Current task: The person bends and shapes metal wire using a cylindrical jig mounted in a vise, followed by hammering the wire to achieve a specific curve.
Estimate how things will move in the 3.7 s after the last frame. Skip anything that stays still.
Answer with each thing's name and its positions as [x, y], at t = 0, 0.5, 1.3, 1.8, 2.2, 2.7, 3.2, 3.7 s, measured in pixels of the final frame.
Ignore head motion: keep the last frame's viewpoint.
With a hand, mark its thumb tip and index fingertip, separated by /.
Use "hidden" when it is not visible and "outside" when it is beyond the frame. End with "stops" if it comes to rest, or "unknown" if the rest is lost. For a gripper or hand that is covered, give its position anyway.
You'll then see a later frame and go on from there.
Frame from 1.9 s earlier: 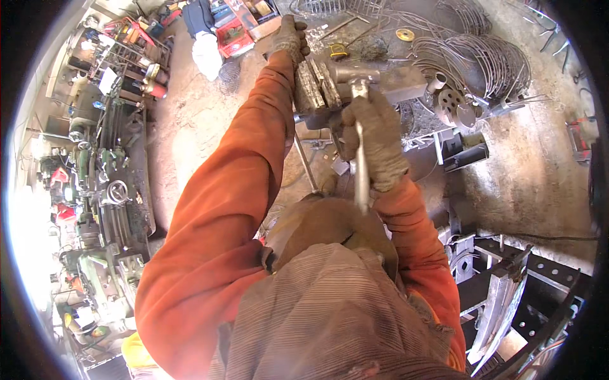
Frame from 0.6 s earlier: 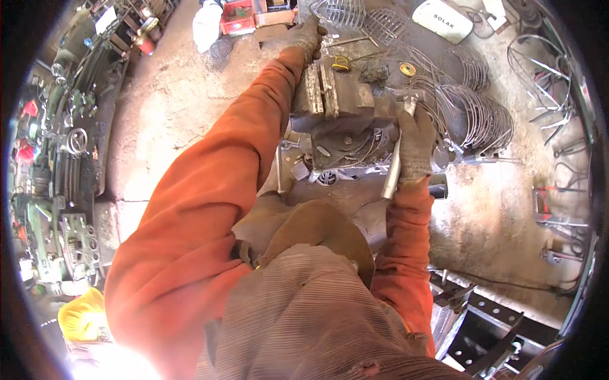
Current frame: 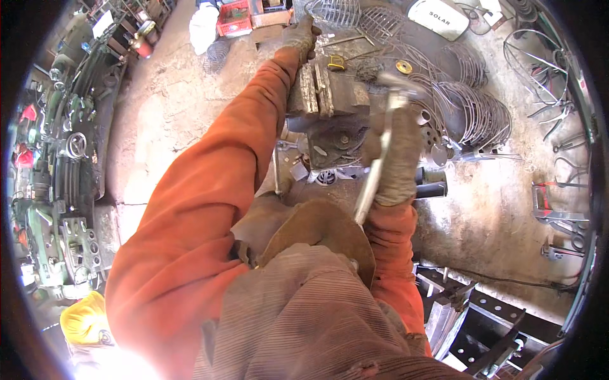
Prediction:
metal-handled hammer: [385, 138] [421, 131] [401, 90] [377, 51] stops
curved metal wire: [314, 65] [313, 66] [317, 64] [311, 63] [311, 66] [300, 44] [295, 59] [305, 66]
steel vise handle bar: [277, 169] [277, 169] [277, 169] [274, 142] [275, 125] stops
left hand: [312, 17]/[319, 33] [309, 16]/[319, 33] [265, 57]/[278, 69] [280, 163]/[286, 179] [239, 35]/[261, 39] [307, 78]/[305, 56] [266, 49]/[277, 45] [294, 69]/[315, 70]
right hand: [400, 108]/[382, 119] [417, 103]/[417, 100] [317, 113]/[327, 96] [314, 94]/[318, 89] [314, 88]/[317, 85] [303, 53]/[311, 48] [349, 84]/[385, 60] [293, 105]/[302, 91]

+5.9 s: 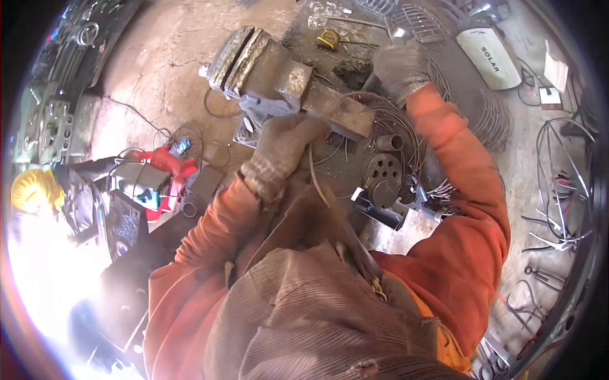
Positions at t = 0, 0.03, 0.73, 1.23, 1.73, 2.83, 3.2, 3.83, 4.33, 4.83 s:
metal-handled hammer: [383, 65] [384, 64] [447, 63] [366, 128] [379, 127] [383, 153] [365, 152] [377, 149] [384, 109] [371, 125]
curved metal wire: [328, 109] [330, 107] [317, 108] [316, 118] [319, 116] [344, 133] [343, 129] [328, 116] [321, 113] [322, 116]
left hand: [320, 126]/[322, 142] [322, 120]/[326, 136] [313, 122]/[315, 132] [309, 124]/[304, 136] [309, 122]/[302, 135] [342, 158]/[336, 157] [350, 150]/[341, 158] [332, 127]/[332, 134] [319, 123]/[320, 128] [319, 127]/[315, 135]
right hand: [377, 65]/[381, 60] [380, 63]/[385, 60] [443, 108]/[450, 100] [360, 163]/[376, 144] [373, 153]/[388, 124] [366, 175]/[383, 158] [350, 176]/[368, 156] [358, 173]/[373, 160] [365, 144]/[383, 108] [362, 152]/[377, 124]

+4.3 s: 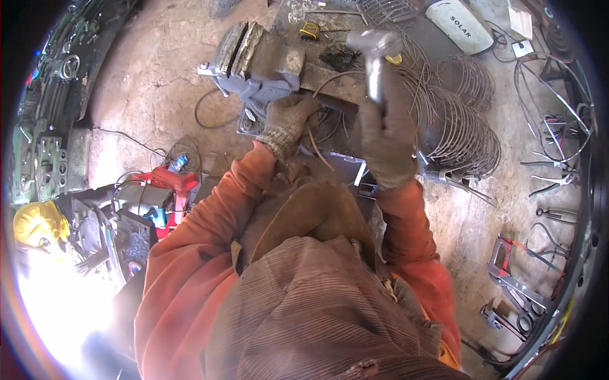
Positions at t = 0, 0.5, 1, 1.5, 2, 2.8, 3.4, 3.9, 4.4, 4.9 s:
metal-handled hammer: [375, 76] [365, 97] [363, 112] [361, 112] [362, 112] [358, 130] [355, 104] [382, 105] [361, 127] [361, 130]
curved metal wire: [317, 93] [319, 95] [338, 69] [331, 53] [322, 58] [284, 88] [314, 105] [349, 110] [369, 89] [364, 78]
left hand: [317, 102]/[318, 108] [318, 105]/[315, 115] [340, 90]/[341, 87] [333, 71]/[340, 71] [315, 73]/[326, 75] [265, 59]/[281, 57] [311, 102]/[314, 110] [327, 130]/[333, 114] [370, 120]/[368, 120] [364, 102]/[360, 108]
right hand: [364, 107]/[375, 72] [361, 121]/[371, 94] [355, 129]/[373, 105] [355, 129]/[373, 103] [356, 130]/[373, 105] [352, 128]/[358, 108] [359, 99]/[338, 104] [383, 103]/[367, 110] [350, 122]/[347, 124] [345, 124]/[346, 126]

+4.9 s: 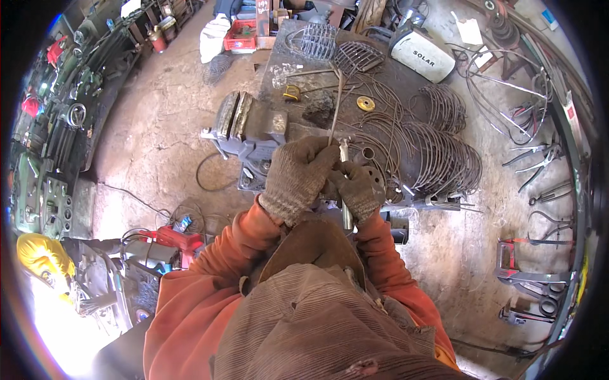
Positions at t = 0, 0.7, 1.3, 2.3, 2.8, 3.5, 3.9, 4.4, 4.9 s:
metal-handled hammer: [345, 176] [346, 173] [350, 138] [358, 133] stops
curved metal wire: [333, 128] [307, 123] [268, 120] [362, 176] [385, 219] hidden hidden hidden hidden
left hand: [335, 148]/[334, 154] [299, 142]/[310, 150] [248, 144]/[265, 151] [379, 204]/[377, 208] [371, 218]/[368, 215] [405, 221]/[412, 206] [405, 220]/[409, 209] [398, 223]/[407, 209] [397, 221]/[404, 208]
right hand: [329, 172]/[331, 174] [331, 173]/[333, 173] [340, 137]/[338, 133] [365, 233]/[371, 227] [394, 213]/[392, 214] [385, 231]/[387, 223] stops

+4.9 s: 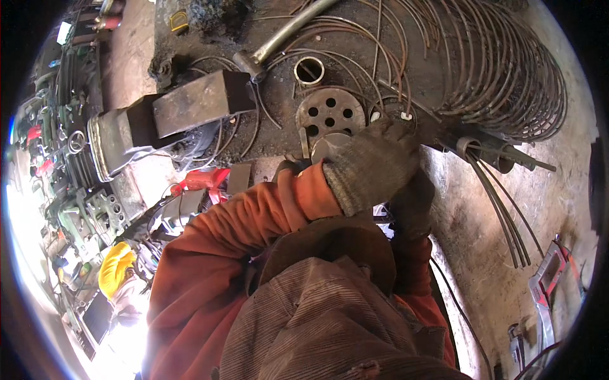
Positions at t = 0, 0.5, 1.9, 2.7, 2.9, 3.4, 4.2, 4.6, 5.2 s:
curved metal wire: hidden hidden hidden [375, 94] [380, 86] [393, 85] [403, 73] [396, 62] [405, 72]
left hand: [403, 174]/[419, 148] [392, 181]/[394, 168] [397, 158]/[408, 145] [298, 118]/[320, 114] [314, 157]/[322, 146] [409, 186]/[425, 165] [393, 172]/[393, 160] [406, 164]/[405, 153] [390, 185]/[388, 177]
right hand: [387, 169]/[400, 149] [365, 182]/[391, 165] [387, 172]/[401, 156] [404, 160]/[402, 146] [403, 153]/[400, 141] [396, 158]/[404, 143] [364, 172]/[389, 160] [385, 165]/[413, 153] [372, 182]/[395, 171]

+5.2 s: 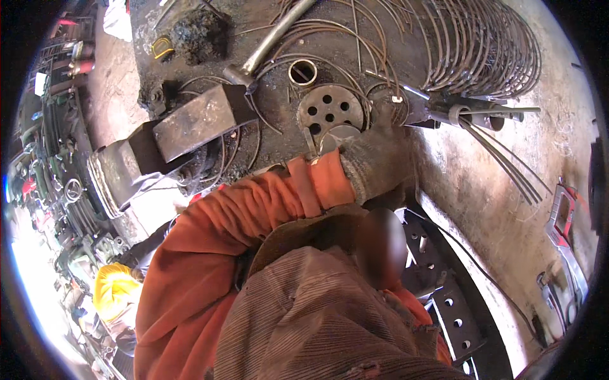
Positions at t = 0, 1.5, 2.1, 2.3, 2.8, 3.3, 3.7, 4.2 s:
curved metal wire: [383, 59] [377, 59] [371, 54] [352, 75] [277, 130] [177, 198] [152, 228] [144, 210]
left hand: [393, 168]/[390, 161] [388, 125]/[392, 107] [259, 107]/[269, 78] [212, 120]/[226, 94] [205, 176]/[223, 151] [175, 229]/[182, 219] [163, 217]/[159, 209] [134, 213]/[134, 207]
right hand: [375, 169]/[394, 154] [380, 146]/[385, 128] [411, 145]/[406, 141] [423, 159]/[413, 155] [380, 192]/[372, 183] [232, 216]/[223, 204] [145, 248]/[129, 247] [126, 211]/[115, 194]

